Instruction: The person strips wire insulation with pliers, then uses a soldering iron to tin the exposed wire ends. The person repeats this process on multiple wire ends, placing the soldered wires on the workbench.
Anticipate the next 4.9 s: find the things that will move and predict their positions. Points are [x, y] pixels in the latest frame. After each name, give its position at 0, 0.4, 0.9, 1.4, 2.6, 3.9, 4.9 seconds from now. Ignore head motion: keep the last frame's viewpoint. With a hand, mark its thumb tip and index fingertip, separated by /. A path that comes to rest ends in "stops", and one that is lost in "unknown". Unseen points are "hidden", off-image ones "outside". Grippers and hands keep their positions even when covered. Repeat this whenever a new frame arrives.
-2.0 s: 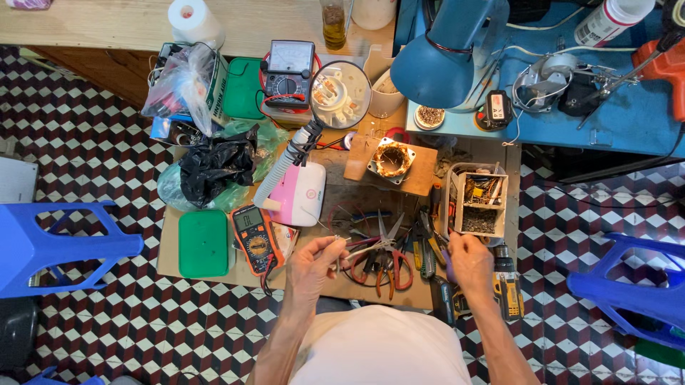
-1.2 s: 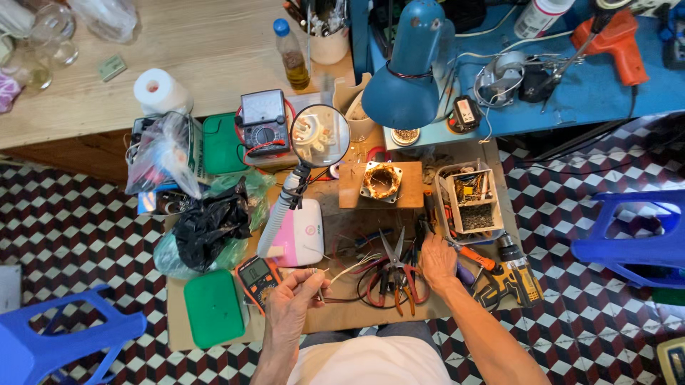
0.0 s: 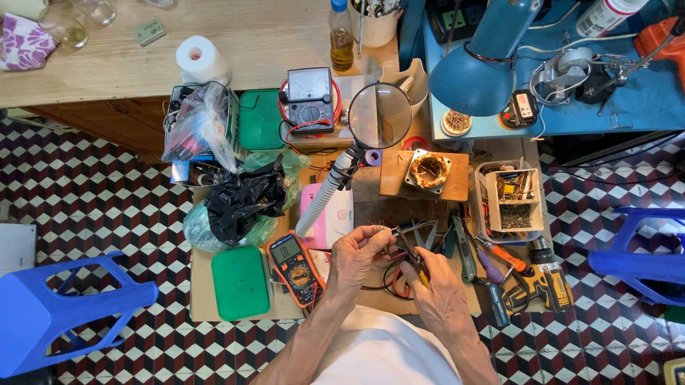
bundle of thin white wires: [385, 244] [389, 213] [388, 205] [387, 206] [401, 226] [416, 250] [405, 285]
yellow-handled pliers: [414, 260] [413, 236] [412, 231] [412, 232] [424, 251] [467, 228] hidden
left hand: [384, 233]/[387, 231] [389, 207]/[392, 207] [390, 204]/[393, 201] [388, 205]/[389, 203] [400, 224]/[400, 224] [402, 246]/[405, 246] [404, 272]/[406, 274]
right hand: [406, 268]/[416, 251] [404, 238]/[415, 218] [401, 233]/[413, 211] [400, 237]/[414, 213] [412, 253]/[430, 244] [445, 255]/[448, 235] [415, 285]/[416, 273]

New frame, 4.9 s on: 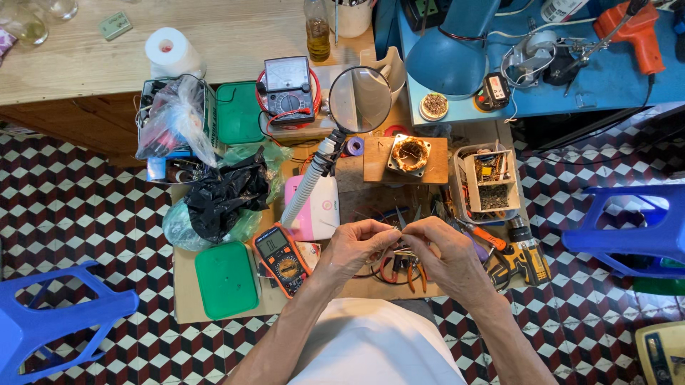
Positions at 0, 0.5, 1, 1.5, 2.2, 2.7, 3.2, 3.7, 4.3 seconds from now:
bundle of thin white wires: [396, 246] [386, 229] [363, 255] [370, 240] [377, 236] [371, 254] [374, 253] [390, 232] [410, 243]
left hand: [394, 234]/[396, 237] [377, 228]/[380, 230] [369, 225]/[371, 231] [369, 225]/[371, 229] [370, 230]/[371, 231] [373, 231]/[375, 235] [376, 229]/[377, 233] [387, 230]/[390, 231] [410, 212]/[414, 209]
right hand: [406, 244]/[406, 233] [399, 226]/[396, 221] [378, 235]/[377, 221] [384, 236]/[388, 220] [387, 236]/[387, 228] [387, 240]/[387, 233] [383, 241]/[385, 229] [403, 229]/[398, 233] [450, 233]/[445, 226]

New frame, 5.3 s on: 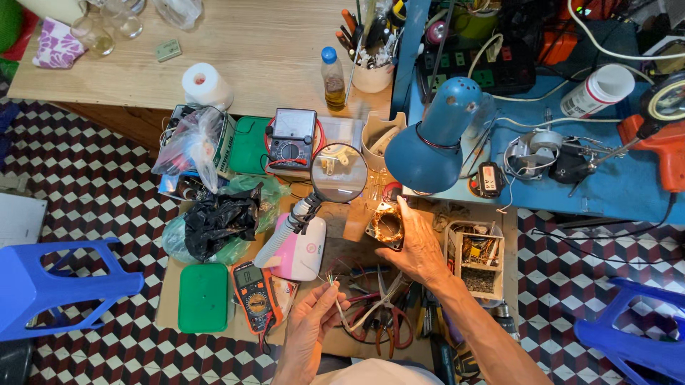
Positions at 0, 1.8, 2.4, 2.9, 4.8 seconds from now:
bundle of thin white wires: [347, 319] hidden [389, 292] [315, 252] hidden
motor stator with copper windings: [387, 226] [645, 183] [621, 191] stops
right hand: [379, 253]/[401, 194] [680, 162]/outside [599, 198]/[674, 193] [371, 175]/[396, 163] outside

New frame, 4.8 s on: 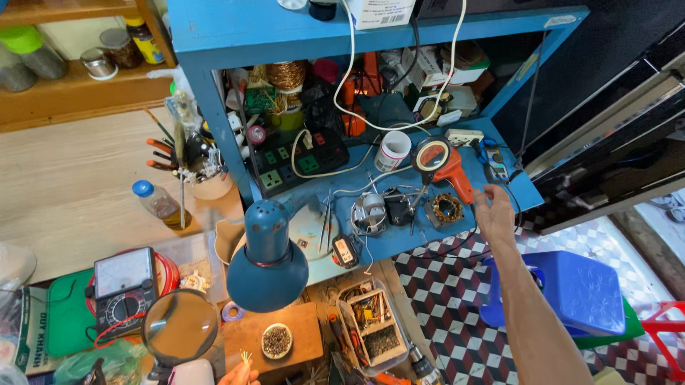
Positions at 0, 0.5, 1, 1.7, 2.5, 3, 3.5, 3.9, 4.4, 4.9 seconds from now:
orange soldering gun: [452, 171] [444, 162] [495, 168] [395, 363] [356, 373] [353, 377] [350, 382] [356, 382] outside outside
right hand: [473, 181]/[485, 176] [453, 158]/[470, 139] [502, 175]/[525, 147] outside outside outside outside outside outside outside

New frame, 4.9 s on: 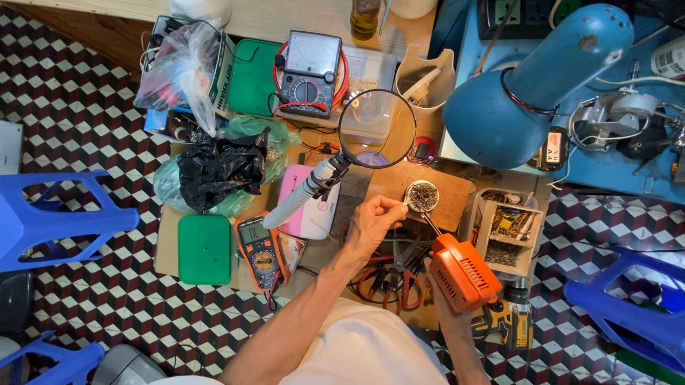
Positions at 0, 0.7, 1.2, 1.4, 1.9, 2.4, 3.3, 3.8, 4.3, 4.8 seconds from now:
left hand: [402, 209]/[400, 210] [411, 210]/[409, 211] stops
right hand: [439, 261]/[442, 255] [432, 269]/[432, 270] [433, 265]/[444, 258] [429, 268]/[451, 254] [426, 261]/[445, 249] [430, 265]/[447, 255] stops

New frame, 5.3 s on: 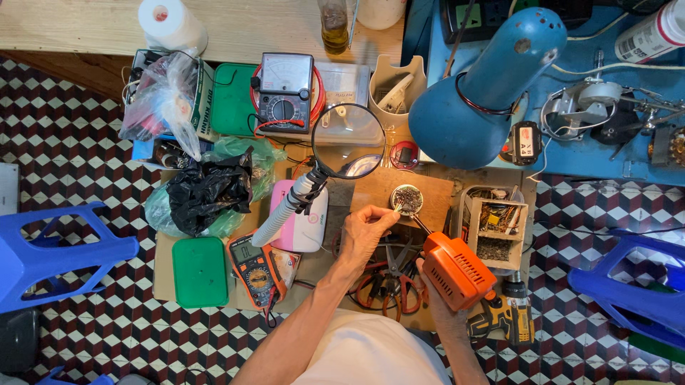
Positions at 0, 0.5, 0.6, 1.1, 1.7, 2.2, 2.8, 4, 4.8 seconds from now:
bundle of thin white wires: [397, 211] [397, 211] [398, 211] [397, 210] [394, 212] [387, 230] [393, 254] [407, 296] [427, 299]
orange soldering gun: [457, 271] [455, 271] [455, 270] [457, 271] [470, 284] [487, 310] [519, 272] [496, 322] [511, 324]
left hand: [396, 214]/[394, 217] [396, 214]/[395, 217] [396, 214]/[395, 217] [395, 214]/[394, 217] [392, 215]/[392, 217] [386, 232]/[386, 230] [393, 250]/[396, 248] [407, 281]/[408, 279] [427, 290]/[427, 289]
right hand: [417, 268]/[432, 258] [417, 268]/[432, 253] [417, 269]/[431, 255] [418, 269]/[432, 256] [430, 282]/[435, 276] [481, 323]/[519, 318] [502, 281]/[552, 272] [491, 341]/[526, 336] [508, 344]/[543, 335]

